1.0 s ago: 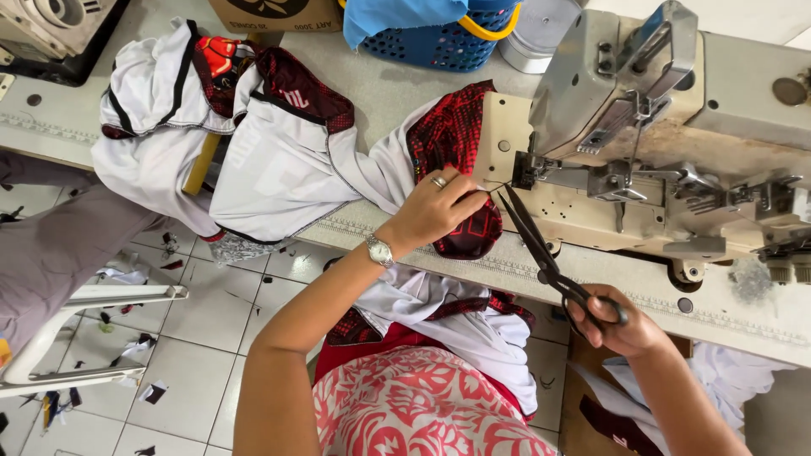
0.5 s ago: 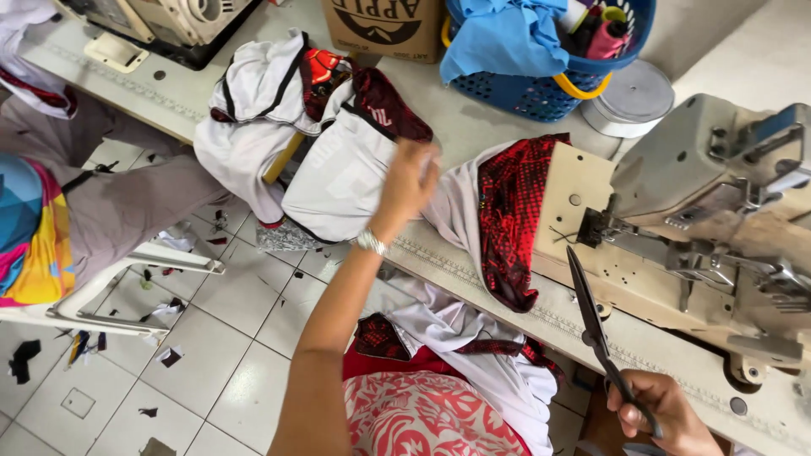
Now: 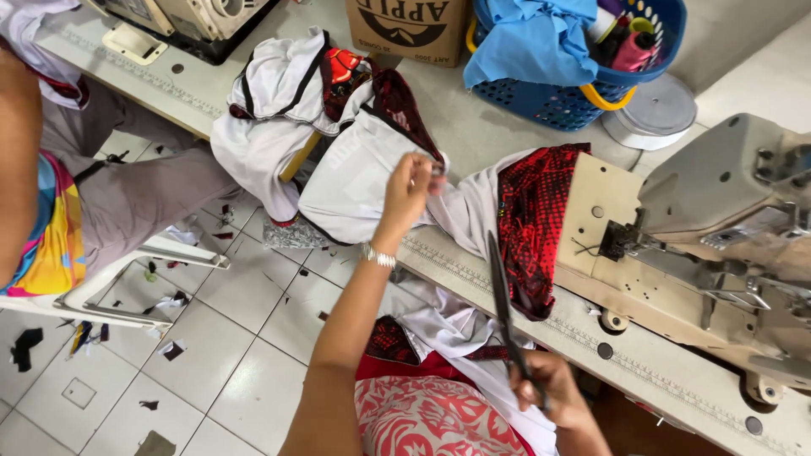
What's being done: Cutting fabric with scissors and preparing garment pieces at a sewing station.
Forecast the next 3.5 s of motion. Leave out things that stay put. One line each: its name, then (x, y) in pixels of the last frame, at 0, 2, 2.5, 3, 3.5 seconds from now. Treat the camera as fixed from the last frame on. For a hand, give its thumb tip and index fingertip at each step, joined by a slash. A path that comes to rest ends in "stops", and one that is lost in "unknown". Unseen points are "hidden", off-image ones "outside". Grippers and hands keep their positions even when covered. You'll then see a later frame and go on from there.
black scissors: (508, 329) (688, 362) stops
white garment with red patterned panels: (437, 200) (466, 265) (468, 385) (433, 382) (433, 382)
white garment with red and black trim: (279, 108) (279, 108) (279, 108) (301, 102) (488, 214)
left hand: (430, 166)/(434, 169) (381, 352)/(380, 346) outside (294, 145)/(276, 152) (489, 79)/(470, 116)
right hand: (524, 389)/(514, 386) (613, 410)/(649, 346) (602, 399)/(588, 370) (612, 417)/(609, 387) (495, 325)/(521, 282)

